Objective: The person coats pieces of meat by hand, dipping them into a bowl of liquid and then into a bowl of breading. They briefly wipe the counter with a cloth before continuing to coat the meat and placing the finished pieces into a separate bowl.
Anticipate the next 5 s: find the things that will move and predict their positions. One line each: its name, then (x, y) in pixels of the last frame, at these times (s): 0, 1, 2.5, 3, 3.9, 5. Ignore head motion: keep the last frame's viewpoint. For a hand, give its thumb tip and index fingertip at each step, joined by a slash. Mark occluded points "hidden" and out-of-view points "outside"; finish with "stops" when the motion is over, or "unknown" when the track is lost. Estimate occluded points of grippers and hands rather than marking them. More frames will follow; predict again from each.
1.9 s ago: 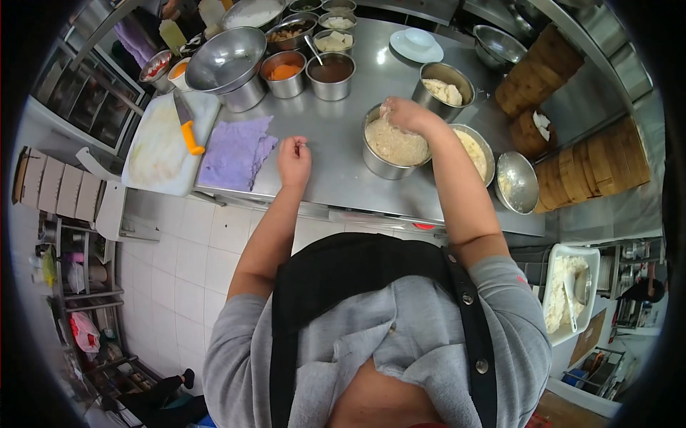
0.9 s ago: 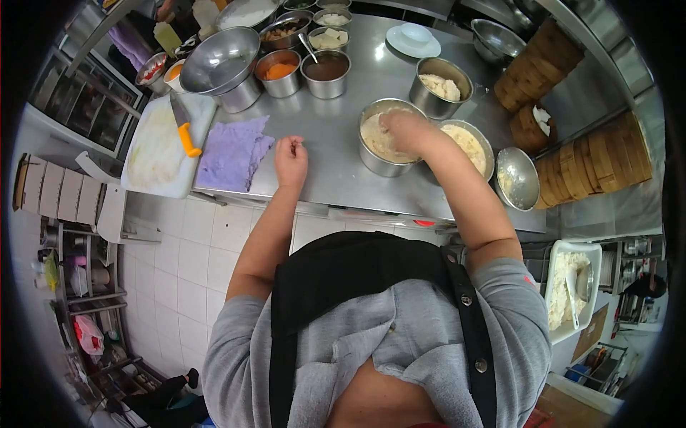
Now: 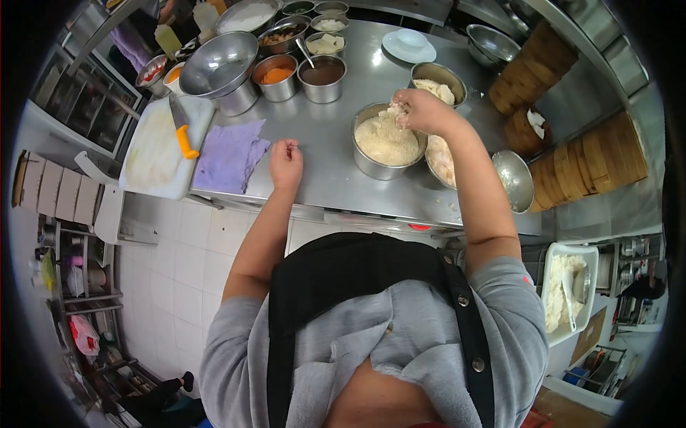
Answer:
purple cloth: (229, 156) (229, 156) (229, 156) (229, 156) (258, 163) (424, 216)
piece of meat: (393, 119) (418, 93) (434, 90) stops
left hand: (294, 150)/(294, 144) (293, 150)/(294, 144) (291, 147)/(291, 141) (298, 156)/(293, 143) (269, 159)/(254, 136) (439, 228)/(440, 202)
right hand: (401, 122)/(394, 103) (437, 83)/(425, 72) (468, 161)/(461, 150) (446, 160)/(442, 144) (453, 156)/(454, 140) (446, 156)/(440, 142)

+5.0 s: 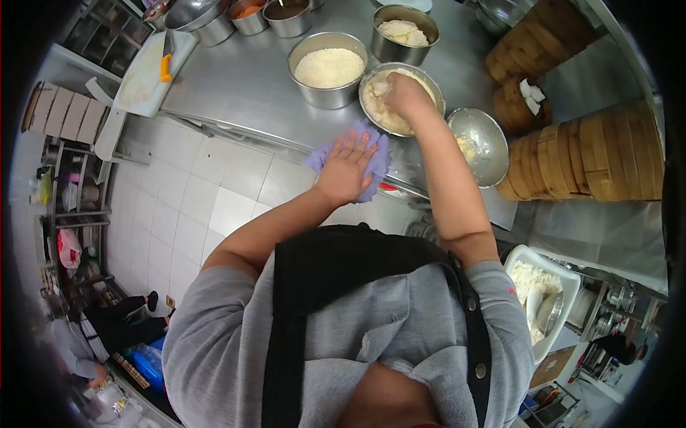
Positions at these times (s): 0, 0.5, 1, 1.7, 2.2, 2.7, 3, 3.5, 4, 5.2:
purple cloth: (354, 158) (394, 171) (375, 203) (200, 189) (179, 92) (168, 182) (179, 214) (244, 65) (264, 99) (207, 88)
piece of meat: (379, 90) (378, 93) (380, 91) (392, 90) (410, 80) (408, 83) (417, 86) (402, 81) (401, 88) (417, 91)
left hand: (367, 175)/(373, 146) (404, 195)/(419, 172) (372, 225)/(387, 219) (183, 192)/(172, 184) (155, 94)/(164, 80) (157, 157)/(161, 152) (175, 202)/(180, 204) (229, 57)/(238, 36) (272, 105)/(286, 96) (219, 81)/(198, 63)
right hand: (389, 96)/(389, 81) (385, 97)/(387, 85) (389, 100)/(390, 88) (399, 95)/(400, 80) (415, 88)/(415, 74) (416, 89)/(415, 75) (422, 92)/(421, 79) (404, 90)/(407, 77) (403, 96)/(408, 80) (426, 91)/(424, 79)

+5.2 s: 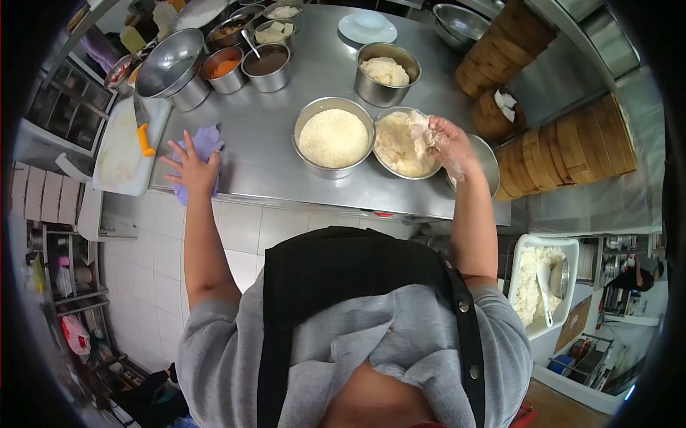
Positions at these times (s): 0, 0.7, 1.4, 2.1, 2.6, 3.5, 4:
piece of meat: (421, 136) (418, 132) (404, 136) (409, 133) (403, 135) (419, 129) (417, 124)
left hand: (213, 151)/(187, 133) (260, 157)/(243, 132) (253, 155)/(239, 135) (248, 156)/(238, 142) (246, 157)/(239, 144) (244, 158)/(243, 150) (245, 158)/(245, 152)
right hand: (430, 135)/(425, 122) (429, 128)/(422, 120) (406, 142)/(410, 126) (415, 130)/(408, 124) (407, 137)/(401, 119) (426, 134)/(417, 117) (421, 129)/(417, 113)

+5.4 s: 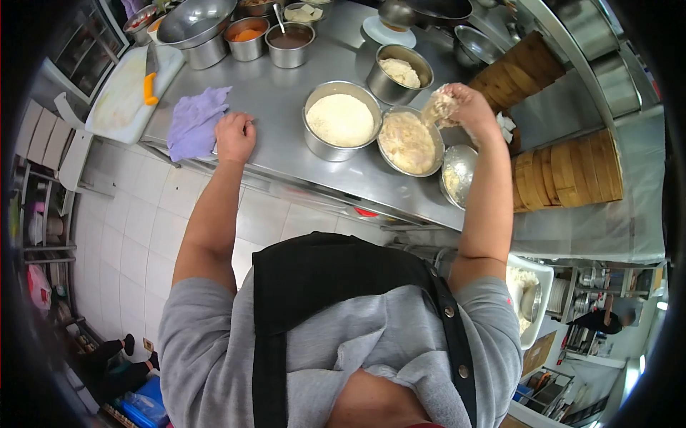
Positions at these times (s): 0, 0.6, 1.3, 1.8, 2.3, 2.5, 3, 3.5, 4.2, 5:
piece of meat: (437, 110) (337, 126) (332, 121) (338, 119) (332, 121) (329, 122) (337, 123) (333, 120) (336, 118) (340, 115)
right hand: (444, 112)/(438, 95) (348, 127)/(335, 120) (330, 106)/(326, 102) (338, 121)/(336, 111) (332, 124)/(334, 101) (329, 124)/(326, 111) (336, 115)/(334, 113) (329, 107)/(328, 113) (334, 121)/(338, 103) (338, 110)/(329, 104)

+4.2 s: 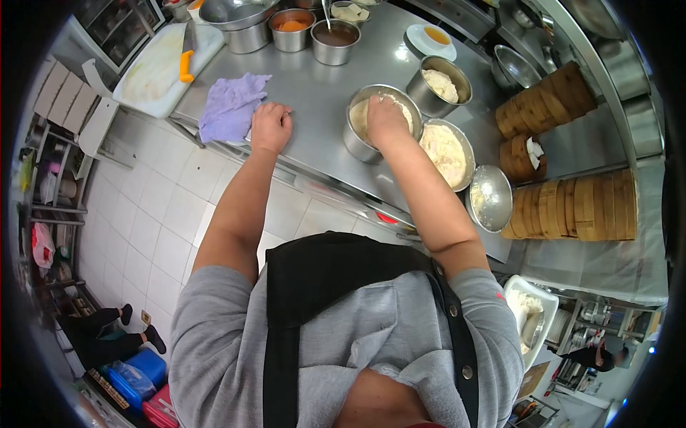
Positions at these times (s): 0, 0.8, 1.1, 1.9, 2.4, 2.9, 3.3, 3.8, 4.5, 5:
right hand: (373, 125)/(379, 107) (378, 115)/(370, 107) (381, 111)/(371, 105) (392, 113)/(381, 104) (384, 120)/(372, 113) (376, 118)/(365, 112) (374, 125)/(377, 106) (383, 117)/(383, 101) (380, 105)/(376, 99) (371, 112)/(369, 107)

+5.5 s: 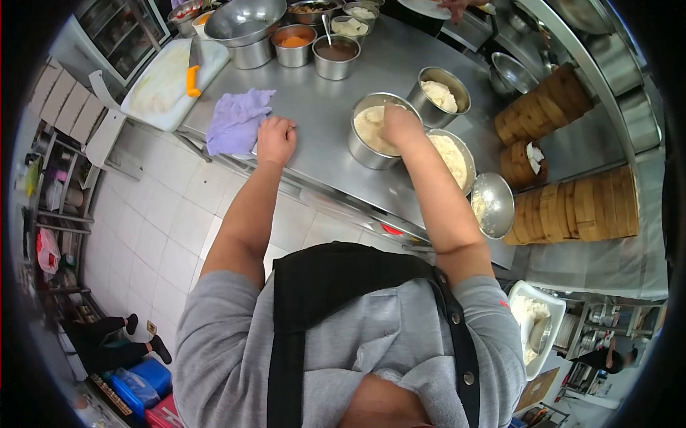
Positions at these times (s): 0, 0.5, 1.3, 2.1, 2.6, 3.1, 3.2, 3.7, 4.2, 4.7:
right hand: (381, 133)/(389, 116) (373, 123)/(370, 113) (386, 125)/(378, 119) (377, 126)/(363, 117) (389, 116)/(377, 103) (381, 131)/(374, 125) (377, 127)/(368, 122) (376, 124)/(372, 111) (380, 124)/(381, 107) (383, 127)/(380, 120)

